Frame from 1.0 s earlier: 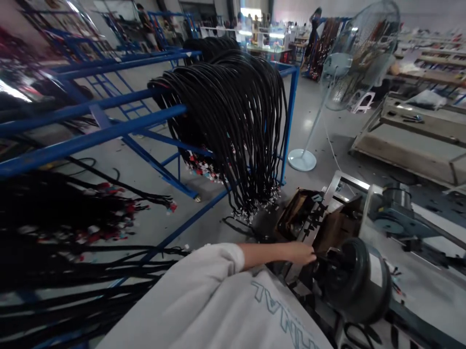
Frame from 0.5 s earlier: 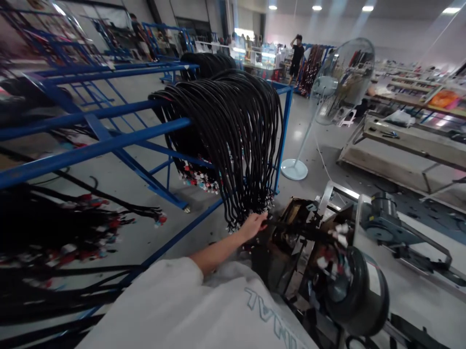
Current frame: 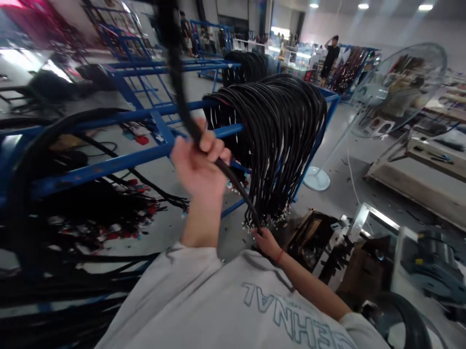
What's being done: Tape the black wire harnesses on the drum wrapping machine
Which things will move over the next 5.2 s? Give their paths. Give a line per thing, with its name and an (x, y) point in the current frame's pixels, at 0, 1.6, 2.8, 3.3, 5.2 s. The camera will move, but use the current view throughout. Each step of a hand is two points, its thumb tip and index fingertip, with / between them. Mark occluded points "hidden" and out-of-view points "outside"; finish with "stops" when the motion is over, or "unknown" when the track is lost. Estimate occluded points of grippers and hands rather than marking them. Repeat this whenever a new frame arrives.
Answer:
black taped wire harness: (195, 131) (76, 124) hidden hidden (82, 126)
left hand: (197, 137)/(222, 139) (168, 169)/(157, 165) (193, 156)/(181, 132) (194, 156)/(182, 130) (191, 172)/(190, 174)

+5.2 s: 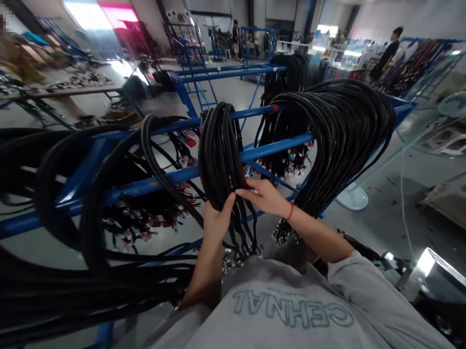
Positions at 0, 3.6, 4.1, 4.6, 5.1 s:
left hand: (233, 192)/(230, 190) (374, 318)/(356, 313) (362, 329)/(338, 319) outside outside
right hand: (242, 184)/(248, 188) outside outside outside outside

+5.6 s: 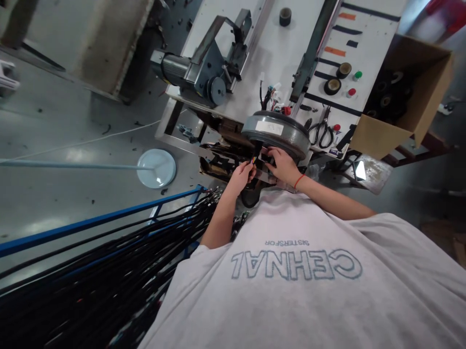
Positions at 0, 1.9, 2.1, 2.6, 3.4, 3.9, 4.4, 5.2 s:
black wire harness with colored connectors: (256, 155) (263, 113) (263, 118) (262, 136) (262, 165) (260, 173) (251, 185) (266, 160)
black-handled scissors: (321, 130) (321, 130) (321, 130) (321, 130) (321, 130) (321, 130) (320, 130) (312, 118)
dark metal sliding puller arm: (309, 56) (309, 56) (309, 56) (293, 95) (310, 63) stops
right hand: (267, 164)/(266, 159) (269, 96)/(266, 91) (281, 42)/(286, 40) (284, 70)/(292, 84) (343, 91)/(348, 81) (349, 89)/(350, 81) (306, 144)/(303, 136) (339, 119)/(349, 128)

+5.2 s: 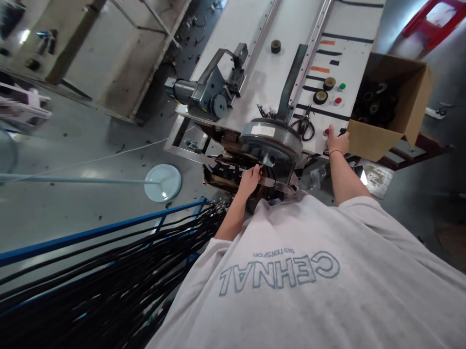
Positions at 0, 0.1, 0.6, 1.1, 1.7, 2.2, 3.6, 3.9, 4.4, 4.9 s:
black wire harness with colored connectors: (264, 165) (263, 166) (263, 166) (261, 167) (261, 170) (262, 170) (282, 109) (282, 109) (265, 174) (260, 174)
left hand: (260, 164)/(262, 176) (259, 165)/(262, 177) (258, 167)/(262, 178) (258, 173)/(261, 180) (260, 171)/(262, 182) (265, 176)/(263, 184) (289, 178)/(263, 149) (295, 175)/(273, 149) (262, 198)/(261, 200) (257, 190)/(260, 194)

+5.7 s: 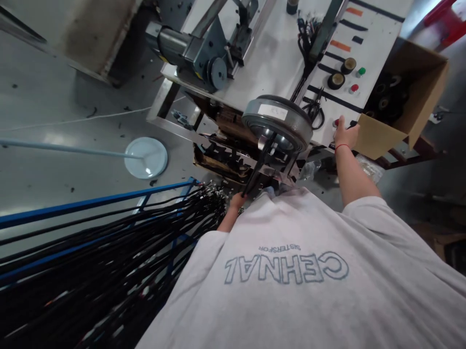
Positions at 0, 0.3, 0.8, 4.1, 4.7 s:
black wire harness with colored connectors: (258, 167) (226, 175) (257, 170) (306, 87) (292, 86)
black-handled scissors: (315, 111) (315, 111) (315, 111) hidden (325, 131)
left hand: (244, 192)/(242, 194) (164, 197)/(169, 196) (254, 197)/(252, 202) (274, 150)/(268, 155) (256, 137)/(251, 143)

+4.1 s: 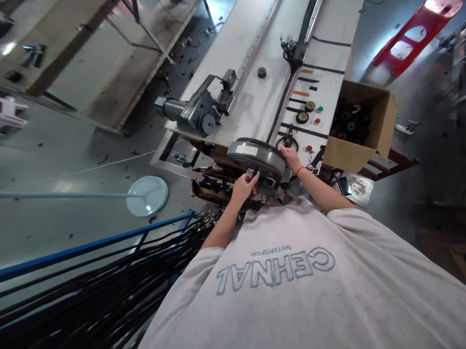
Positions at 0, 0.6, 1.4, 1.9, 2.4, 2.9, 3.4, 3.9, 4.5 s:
black wire harness with colored connectors: (275, 124) (265, 124) (265, 129) (272, 128) (274, 126) (274, 130) (274, 128) (269, 131) (268, 127)
black-handled scissors: hidden (296, 156) (289, 179) (292, 156) stops
left hand: (259, 175)/(254, 181) (241, 167)/(239, 172) (246, 174)/(250, 185) (260, 171)/(263, 177) (258, 180)/(257, 173) (259, 180)/(259, 177) (253, 181)/(256, 190) (245, 188)/(249, 196) (241, 184)/(247, 191)

